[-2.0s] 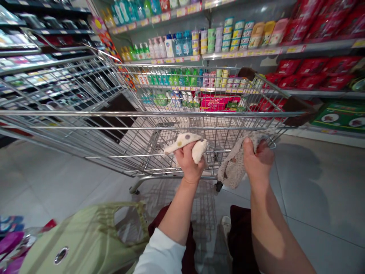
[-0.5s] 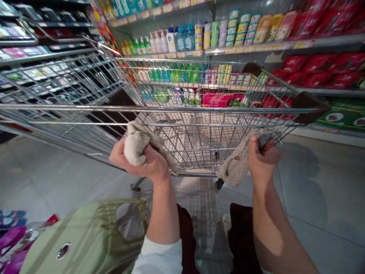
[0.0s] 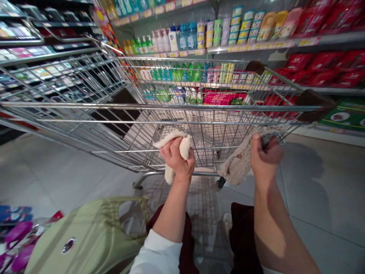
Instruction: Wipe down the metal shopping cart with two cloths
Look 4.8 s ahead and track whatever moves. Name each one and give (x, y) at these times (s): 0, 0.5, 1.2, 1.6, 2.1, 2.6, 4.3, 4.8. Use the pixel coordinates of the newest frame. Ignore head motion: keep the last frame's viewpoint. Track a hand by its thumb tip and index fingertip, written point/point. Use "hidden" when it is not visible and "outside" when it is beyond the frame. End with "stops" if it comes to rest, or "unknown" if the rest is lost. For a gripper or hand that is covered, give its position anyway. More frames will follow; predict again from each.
cream polka-dot cloth: (176, 146) (143, 141) (160, 144) (161, 143) (157, 147) (153, 145) (193, 163) (194, 162)
metal shopping cart: (174, 117) (175, 116) (175, 116) (176, 116) (175, 115) (175, 116) (192, 122) (188, 119)
left hand: (187, 148)/(180, 139) (146, 139)/(134, 138) (157, 143)/(149, 141) (168, 141)/(158, 135) (153, 145)/(148, 144) (155, 142)/(149, 137) (187, 155)/(177, 148) (191, 155)/(179, 147)

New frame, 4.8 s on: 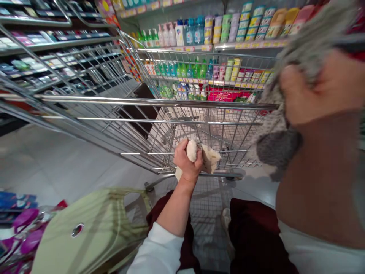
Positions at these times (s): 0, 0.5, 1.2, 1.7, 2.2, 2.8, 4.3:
cream polka-dot cloth: (201, 156) (203, 156) (162, 138) (171, 158) (154, 149) (129, 143) (122, 151)
gray speckled cloth: hidden (268, 110) (269, 113) (267, 107) (269, 104) (270, 101) (269, 97)
metal shopping cart: (197, 114) (190, 116) (192, 114) (190, 114) (187, 112) (186, 111) (183, 111)
left hand: (198, 150)/(186, 141) (204, 155)/(193, 140) (154, 128)/(140, 124) (184, 144)/(183, 147) (154, 137)/(143, 131) (103, 140)/(101, 135) (103, 140)/(94, 137)

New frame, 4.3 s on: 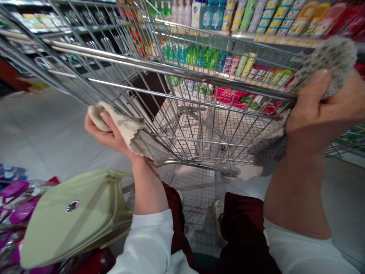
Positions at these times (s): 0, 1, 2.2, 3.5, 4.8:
cream polka-dot cloth: (128, 131) (140, 127) (159, 136) (169, 141) (170, 142)
left hand: (109, 116)/(99, 112) (138, 122)/(121, 106) (166, 130)/(164, 123) (185, 132)/(185, 122) (189, 136)/(190, 127)

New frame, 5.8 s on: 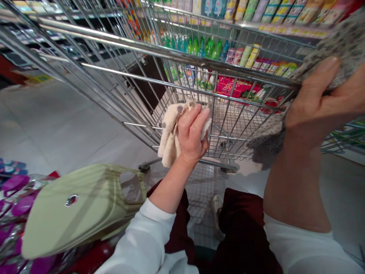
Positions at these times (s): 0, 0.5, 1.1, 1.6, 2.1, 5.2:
cream polka-dot cloth: (177, 129) (180, 135) (179, 134) (178, 130) (178, 126) (165, 119)
gray speckled cloth: (305, 78) (305, 78) (281, 85) (293, 82) hidden (231, 130)
metal shopping cart: (201, 88) (201, 89) (214, 88) stops
left hand: (205, 128)/(207, 111) (204, 139)/(214, 127) (203, 133)/(207, 125) (203, 130)/(204, 124) (201, 126)/(203, 122) (156, 109)/(154, 109)
right hand: (336, 64)/(317, 71) (325, 61)/(310, 74) (290, 71)/(288, 87) (287, 85)/(290, 94) unknown

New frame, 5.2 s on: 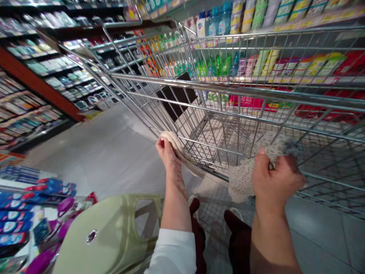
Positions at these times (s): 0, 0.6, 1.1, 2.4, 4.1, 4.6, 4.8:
cream polka-dot cloth: (177, 147) (183, 153) (187, 156) (181, 149) hidden (203, 158) (203, 149)
gray speckled cloth: (258, 164) (257, 163) (263, 163) (266, 162) stops
metal shopping cart: (225, 114) (227, 114) (227, 111) (226, 108) (224, 107) stops
left hand: (166, 139)/(165, 138) (183, 148)/(181, 149) (182, 149)/(180, 153) (193, 145)/(189, 149) unknown
right hand: (264, 150)/(263, 163) (263, 150)/(263, 161) (272, 153)/(272, 162) (270, 152)/(272, 152) (269, 152)/(276, 154) stops

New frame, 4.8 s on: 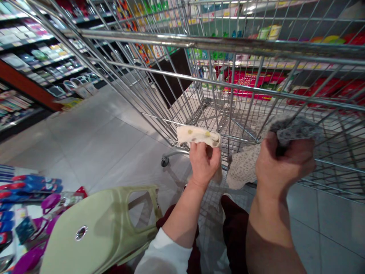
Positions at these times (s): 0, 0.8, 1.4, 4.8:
cream polka-dot cloth: (198, 138) (199, 140) (210, 146) (232, 155)
left hand: (212, 146)/(210, 146) (214, 147)/(212, 148) (217, 152)/(218, 152) (246, 163)/(247, 155)

